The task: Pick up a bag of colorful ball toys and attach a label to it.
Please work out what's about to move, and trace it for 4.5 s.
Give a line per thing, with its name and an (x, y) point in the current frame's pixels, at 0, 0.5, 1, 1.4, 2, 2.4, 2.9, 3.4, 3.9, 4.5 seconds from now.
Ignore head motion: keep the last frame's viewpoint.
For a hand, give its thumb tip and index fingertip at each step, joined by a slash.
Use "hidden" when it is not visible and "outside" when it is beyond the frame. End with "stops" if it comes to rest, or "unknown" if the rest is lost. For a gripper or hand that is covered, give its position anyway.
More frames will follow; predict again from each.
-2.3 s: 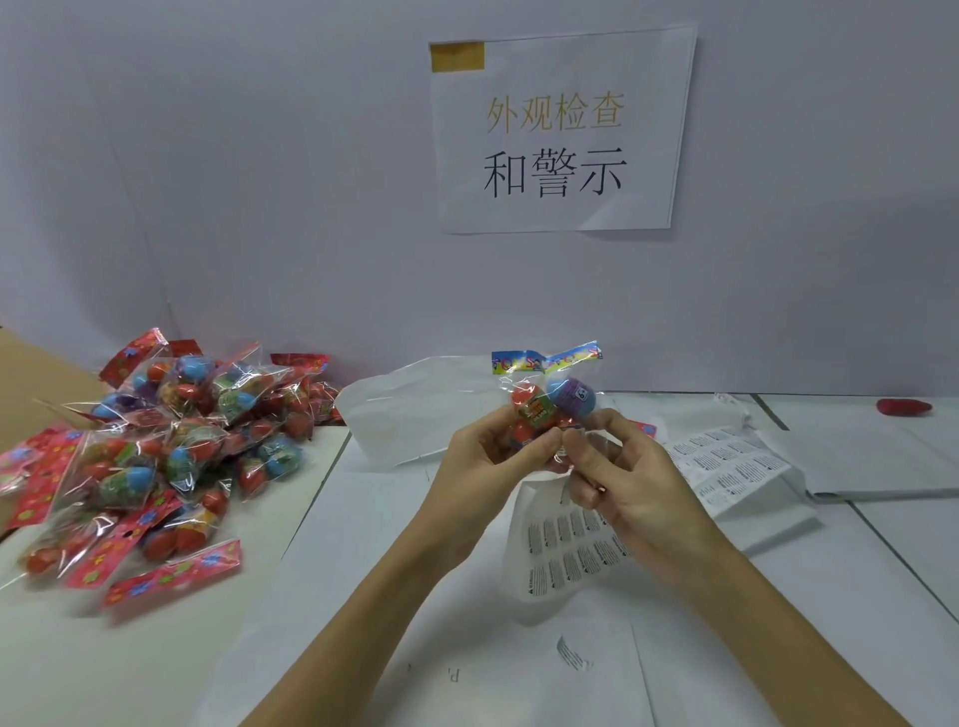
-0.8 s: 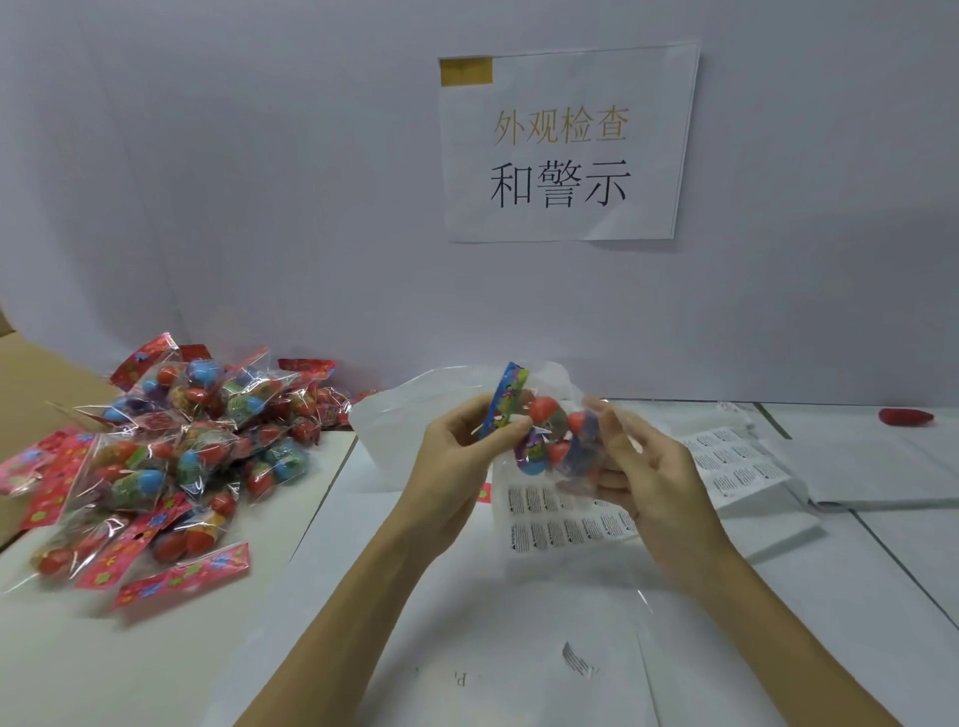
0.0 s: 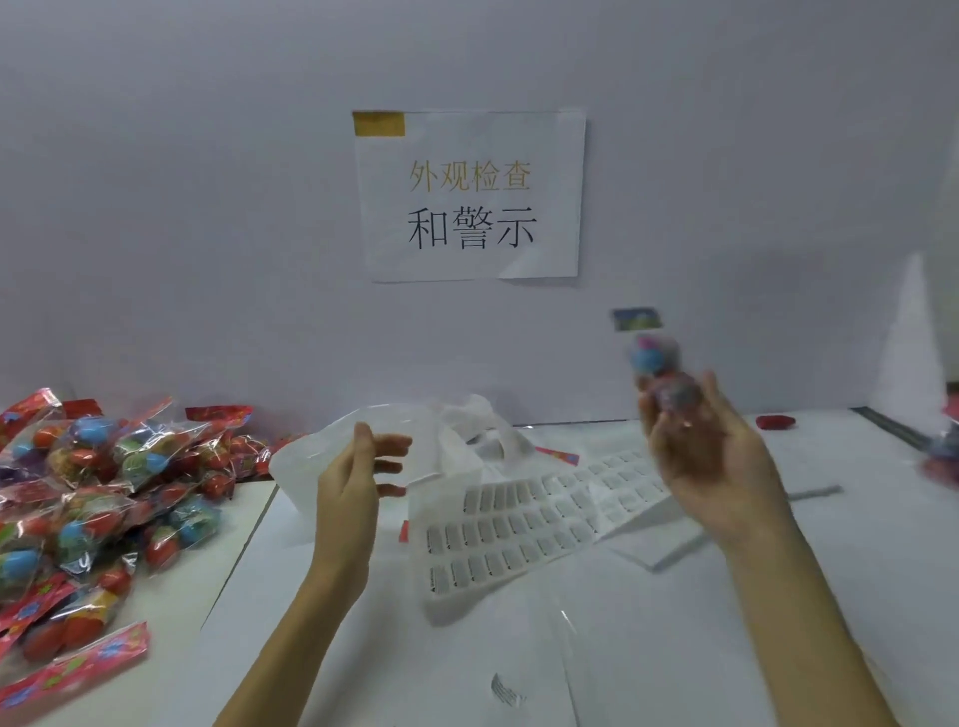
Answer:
bag of colorful balls with red header: hidden hidden hidden (255, 431) (251, 454) (298, 404) (472, 499) (509, 501) (493, 491) (491, 498)
bag of colorful balls with blue header: (183, 532) (183, 532) (179, 534) (177, 535) (231, 547) stops
left hand: (357, 426)/(405, 442) (351, 437)/(359, 435) (239, 515)/(199, 472) (269, 488)/(267, 471) (257, 485)/(258, 452) (291, 412)/(251, 379) (453, 452)/(468, 462) (489, 481)/(488, 451) (444, 452)/(469, 468) (449, 453)/(473, 461)
right hand: (697, 374)/(642, 369) (647, 410)/(600, 407) (556, 448)/(516, 466) (541, 462)/(502, 481) (535, 468)/(500, 488) (526, 472)/(483, 481) (488, 486)/(474, 467) (526, 463)/(506, 491) (532, 473)/(511, 472) (534, 466)/(515, 469)

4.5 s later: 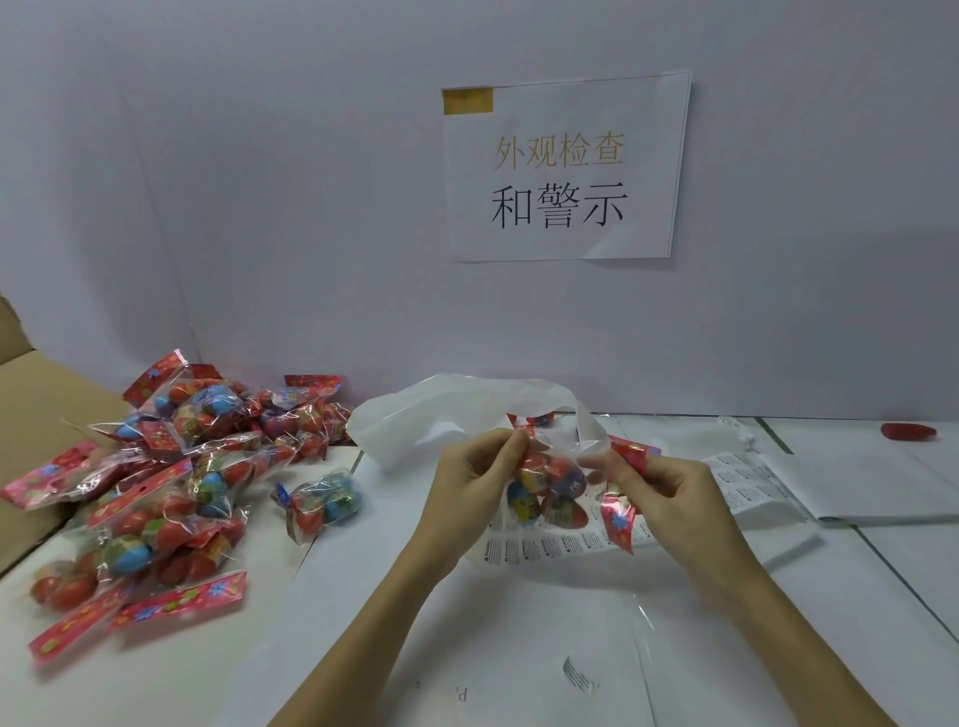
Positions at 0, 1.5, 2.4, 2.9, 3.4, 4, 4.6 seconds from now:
bag of colorful balls with red header: (562, 483) (580, 481) (543, 455) (544, 466) (534, 441) (549, 470) (530, 423)
left hand: (520, 434)/(544, 444) (533, 435)/(535, 458) (513, 426)/(517, 440) (506, 416)/(515, 421) (513, 429)/(488, 398) (511, 419)/(521, 429) (539, 431)/(497, 379)
right hand: (609, 454)/(587, 456) (611, 441)/(587, 431) (584, 464)/(568, 452) (599, 452)/(575, 437) (562, 484)/(590, 395) (617, 439)/(585, 442) (574, 464)/(588, 396)

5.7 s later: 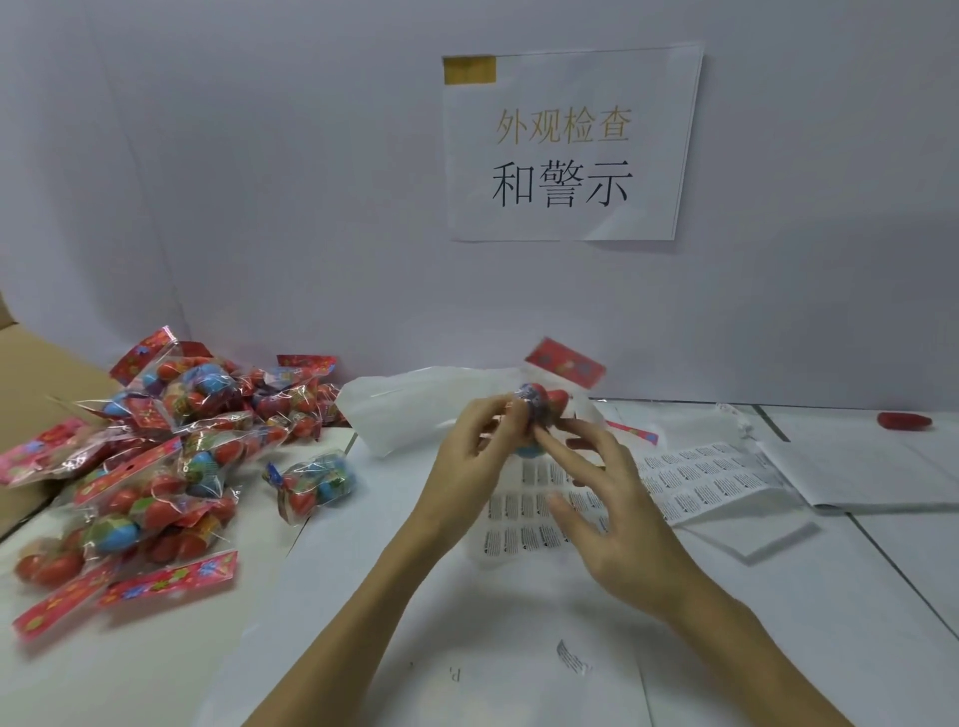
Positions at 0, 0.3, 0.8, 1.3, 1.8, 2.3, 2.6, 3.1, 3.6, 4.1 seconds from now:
bag of colorful balls with red header: (547, 399) (503, 382) (487, 386) (491, 389) (503, 411) (502, 417) (510, 421) stops
left hand: (526, 404)/(538, 404) (504, 400)/(502, 385) (480, 416)/(506, 408) (497, 424)/(518, 410) (539, 453)/(532, 412) (525, 458)/(531, 421) (558, 458)/(541, 425) (539, 464)/(539, 430) stops
right hand: (545, 497)/(536, 426) (551, 486)/(547, 434) (551, 489)/(538, 472) (557, 483)/(539, 469) (556, 480)/(547, 465) (557, 485)/(563, 488) (555, 487)/(546, 476) (560, 489)/(557, 490) (555, 486)/(551, 486) (556, 486)/(560, 489)

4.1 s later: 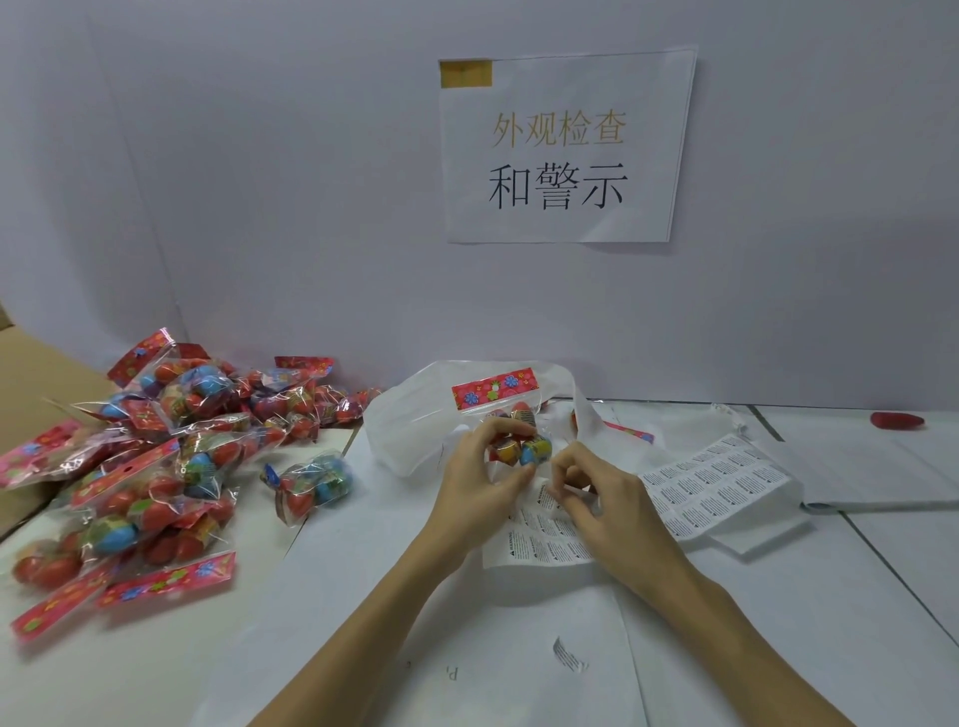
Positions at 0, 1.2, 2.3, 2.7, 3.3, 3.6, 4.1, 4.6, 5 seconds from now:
bag of colorful balls with red header: (506, 423) (502, 417) (518, 396) (527, 395) (530, 398) (531, 400) (541, 404) (552, 406) (552, 403)
white sheet of labels: (641, 502) (637, 503) (616, 503) stops
left hand: (534, 459)/(534, 428) (530, 459)/(530, 426) (542, 433)/(540, 409) (539, 451)/(552, 407) (558, 436)/(555, 411) (554, 442)/(554, 413) (560, 447)/(562, 423) (566, 445)/(564, 420) (563, 439)/(557, 409)
right hand: (552, 486)/(556, 489) (558, 487)/(557, 492) (581, 438)/(609, 378) (573, 441)/(614, 380) (575, 446)/(611, 386) (572, 446)/(608, 388) (573, 445)/(630, 393) (563, 442)/(549, 448) (601, 420)/(550, 445)

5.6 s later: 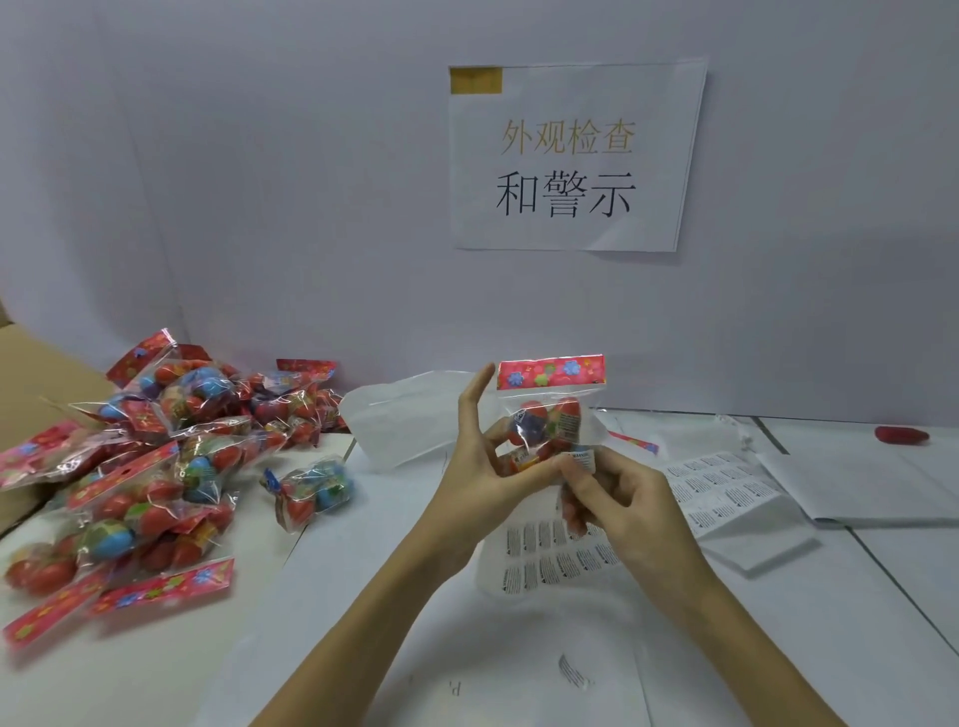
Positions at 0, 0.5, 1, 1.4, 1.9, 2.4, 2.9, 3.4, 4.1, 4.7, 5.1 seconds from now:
bag of colorful balls with red header: (550, 420) (527, 451) (513, 437) (525, 455) outside hidden hidden hidden hidden hidden hidden
bag of colorful balls with blue header: (310, 492) (310, 492) (310, 492) (310, 492) (310, 492) (310, 492) (302, 493) (402, 414) (524, 469) (523, 479) (528, 479)
white sheet of labels: (626, 519) (649, 516) (642, 471) (637, 474) (637, 474) (637, 474) (617, 478) (619, 474) (646, 486) stops
left hand: (570, 457)/(502, 363) (506, 414)/(505, 409) (497, 404)/(494, 390) (489, 397)/(514, 393) (429, 377)/(480, 386) (415, 403)/(427, 396) (392, 461)/(329, 383) (394, 393)/(394, 380) (503, 426)/(520, 426) (493, 421)/(505, 439) (496, 417)/(510, 433)
right hand: (564, 459)/(548, 468) (585, 451)/(570, 508) (557, 477)/(584, 393) (575, 462)/(557, 438) outside/(898, 349) (670, 418)/(617, 424) (550, 458)/(529, 475) (514, 497)/(490, 467) (534, 443)/(541, 437) (568, 434)/(563, 444) (569, 441)/(571, 448)

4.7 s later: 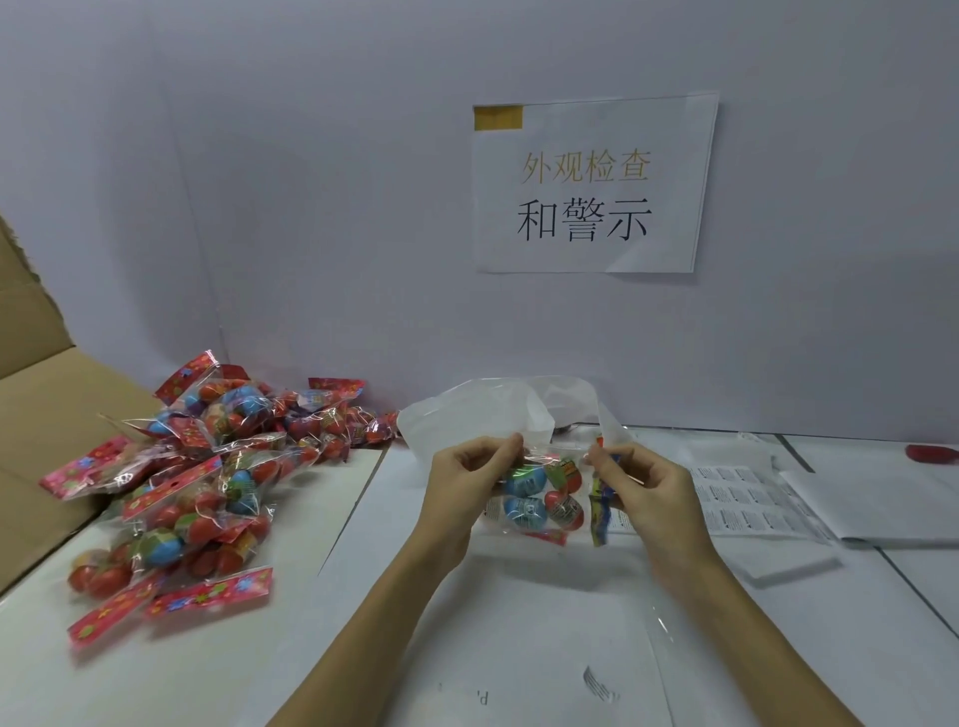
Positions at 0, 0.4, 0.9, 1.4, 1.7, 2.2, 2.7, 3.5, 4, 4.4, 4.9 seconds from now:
bag of colorful balls with blue header: (547, 493) (552, 494) (548, 445) (557, 485) (559, 485) (565, 481) (564, 482) (587, 487) (553, 468) (545, 491) (570, 485)
left hand: (516, 438)/(528, 455) (519, 434)/(533, 449) (533, 447)/(520, 419) (545, 441)/(552, 452) (526, 435)/(543, 448) (537, 428)/(540, 430) (537, 441)/(541, 450) (541, 431)/(558, 422) (524, 428)/(524, 435) (525, 423)/(533, 436) (555, 461)/(553, 448)
right hand: (590, 450)/(584, 460) (590, 458)/(593, 465) (573, 463)/(563, 457) (582, 455)/(569, 452) (587, 452)/(567, 454) (587, 461)/(586, 450) (599, 445)/(593, 441) (620, 469)/(599, 456) (602, 439)/(572, 446) (568, 463)/(550, 468) (599, 442)/(574, 451)

